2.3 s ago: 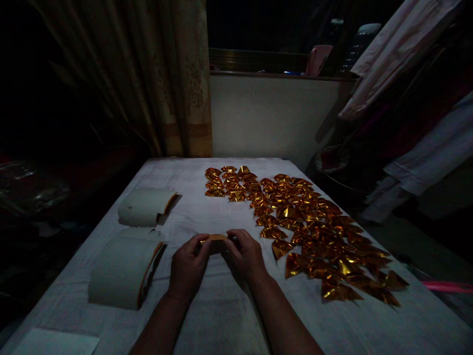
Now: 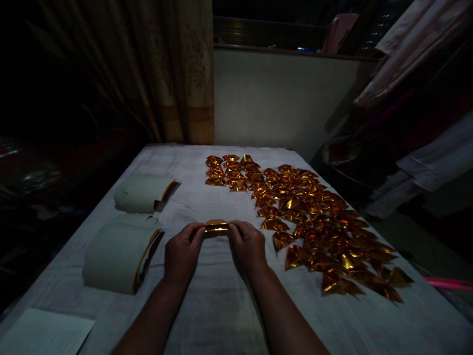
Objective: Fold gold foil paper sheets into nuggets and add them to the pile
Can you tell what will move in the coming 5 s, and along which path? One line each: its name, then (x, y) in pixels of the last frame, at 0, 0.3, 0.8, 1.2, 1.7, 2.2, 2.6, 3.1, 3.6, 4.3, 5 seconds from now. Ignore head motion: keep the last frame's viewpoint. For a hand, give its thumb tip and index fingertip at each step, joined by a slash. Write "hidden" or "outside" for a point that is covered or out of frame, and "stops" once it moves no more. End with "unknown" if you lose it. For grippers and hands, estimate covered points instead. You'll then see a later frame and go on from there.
folded gold foil nugget: (217, 228) (217, 229) (216, 230) (214, 227) (212, 190) stops
left hand: (203, 229)/(204, 228) (203, 228)/(204, 229) (203, 228)/(205, 229) (201, 227)/(203, 228) (193, 220)/(192, 215) (193, 222)/(195, 217) (194, 222)/(195, 217) (193, 222)/(197, 219) (204, 236)/(209, 232) (149, 257)/(129, 237) (133, 255)/(139, 250)
right hand: (232, 225)/(226, 226) (232, 225)/(225, 227) (230, 227)/(223, 229) (229, 227)/(226, 230) (227, 192)/(226, 196) (226, 191)/(227, 193) (226, 192)/(228, 194) (227, 218)/(226, 221) (234, 244)/(231, 249) stops

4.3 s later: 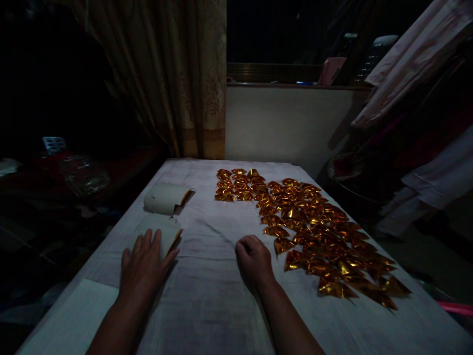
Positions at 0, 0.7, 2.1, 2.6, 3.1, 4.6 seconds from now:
gold foil paper sheet: hidden (162, 235) (215, 264) (224, 252) (224, 254) (217, 275)
left hand: (171, 249)/(156, 233) (161, 244)/(163, 243) (209, 243)/(209, 251) (205, 252)/(208, 254) unknown
right hand: (241, 244)/(238, 249) (240, 244)/(238, 249) (237, 243)/(231, 241) (246, 234)/(243, 236) (248, 262)/(243, 263) (228, 264)/(221, 249)

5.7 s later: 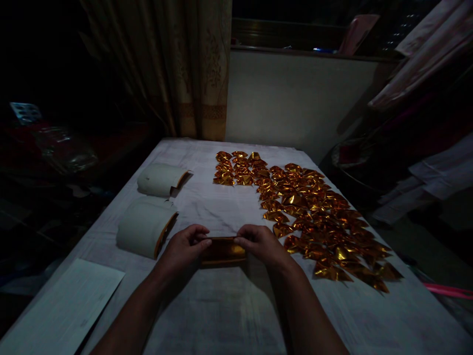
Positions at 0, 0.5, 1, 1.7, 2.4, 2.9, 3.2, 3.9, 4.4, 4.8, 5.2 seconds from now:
gold foil paper sheet: (222, 249) (223, 249) (222, 252) (225, 248) (229, 246) (228, 247) (229, 245) (232, 247) (226, 247) (224, 245) (221, 246)
left hand: (211, 241)/(208, 235) (211, 237)/(206, 231) (211, 237)/(207, 233) (211, 239)/(217, 234) (225, 261)/(231, 244) (223, 249)/(231, 243) (223, 251)/(232, 244) (226, 256)/(231, 243) (203, 255)/(212, 242) (203, 255)/(212, 238) (204, 256)/(213, 243)
right hand: (235, 241)/(236, 244) (240, 239)/(238, 245) (239, 241)/(237, 245) (239, 240)/(236, 242) (243, 235)/(239, 233) (233, 250)/(232, 252) (229, 253)/(231, 251) (245, 255)/(241, 250) (246, 255)/(243, 247) (207, 264)/(210, 239) (218, 273)/(225, 242)

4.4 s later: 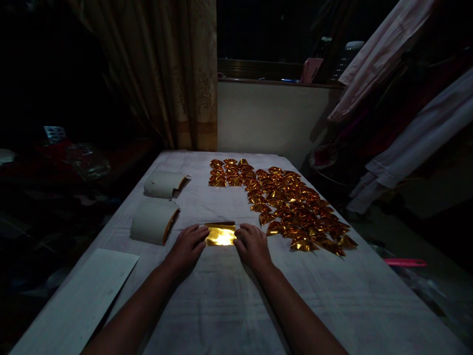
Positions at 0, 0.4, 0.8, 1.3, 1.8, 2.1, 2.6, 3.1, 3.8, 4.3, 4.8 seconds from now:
gold foil paper sheet: (221, 235) (219, 233) (217, 234) (218, 234) (220, 233) (223, 233) (221, 234) (222, 233) (218, 223) stops
left hand: (203, 242)/(209, 232) (203, 243)/(210, 229) (203, 243)/(211, 233) (209, 262)/(217, 245) (204, 261)/(213, 245) (219, 245)/(222, 240) (207, 242)/(210, 227) (217, 245)/(219, 236) (189, 218)/(184, 203) (167, 218)/(162, 209) (180, 190)/(168, 183)
right hand: (238, 239)/(235, 234) (206, 247)/(208, 228) (215, 253)/(220, 231) (215, 257)/(221, 231) (215, 268)/(216, 242) (229, 265)/(229, 241) (229, 264)/(229, 241) (227, 245)/(226, 238) (228, 232)/(220, 224) stops

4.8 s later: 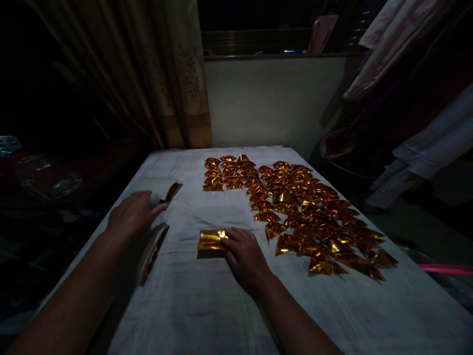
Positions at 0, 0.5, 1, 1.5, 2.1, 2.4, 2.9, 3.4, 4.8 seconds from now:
left hand: (165, 203)/(152, 194) (163, 194)/(151, 183) (166, 192)/(155, 184) (212, 253)/(218, 245) (210, 252)/(210, 256) (209, 252)/(205, 258) (203, 248)/(199, 256) (202, 247)/(199, 255) (226, 266)/(228, 252)
right hand: (228, 250)/(217, 242) (230, 250)/(217, 241) (228, 249)/(217, 242) (228, 251)/(217, 242) (228, 249)/(223, 248) (232, 246)/(230, 248) (235, 244)/(235, 249) stops

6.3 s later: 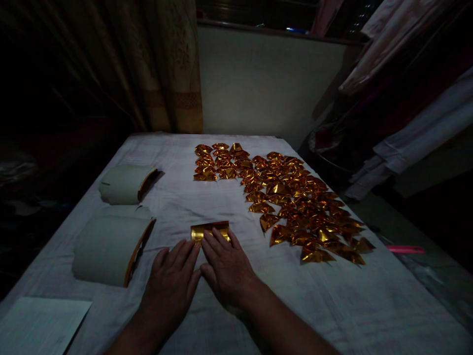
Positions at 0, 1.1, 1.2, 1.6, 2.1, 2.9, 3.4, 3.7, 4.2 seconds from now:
gold foil paper sheet: (209, 233) (211, 234) (211, 234) (212, 234) (213, 235) (207, 238) (205, 271) (211, 254) (213, 237)
left hand: (195, 267)/(202, 246) (195, 269)/(199, 247) (196, 258)/(199, 247) (196, 243)/(189, 231) (191, 245)/(194, 242) (191, 230)/(187, 222) (201, 239)/(207, 234) (197, 240)/(201, 224) (213, 256)/(215, 257)
right hand: (200, 266)/(197, 242) (226, 258)/(225, 237) (227, 256)/(225, 236) (231, 239)/(232, 227) (240, 245)/(229, 241) (230, 243)/(227, 238) (226, 248)/(213, 241) (223, 252)/(216, 254) (224, 256)/(220, 253)

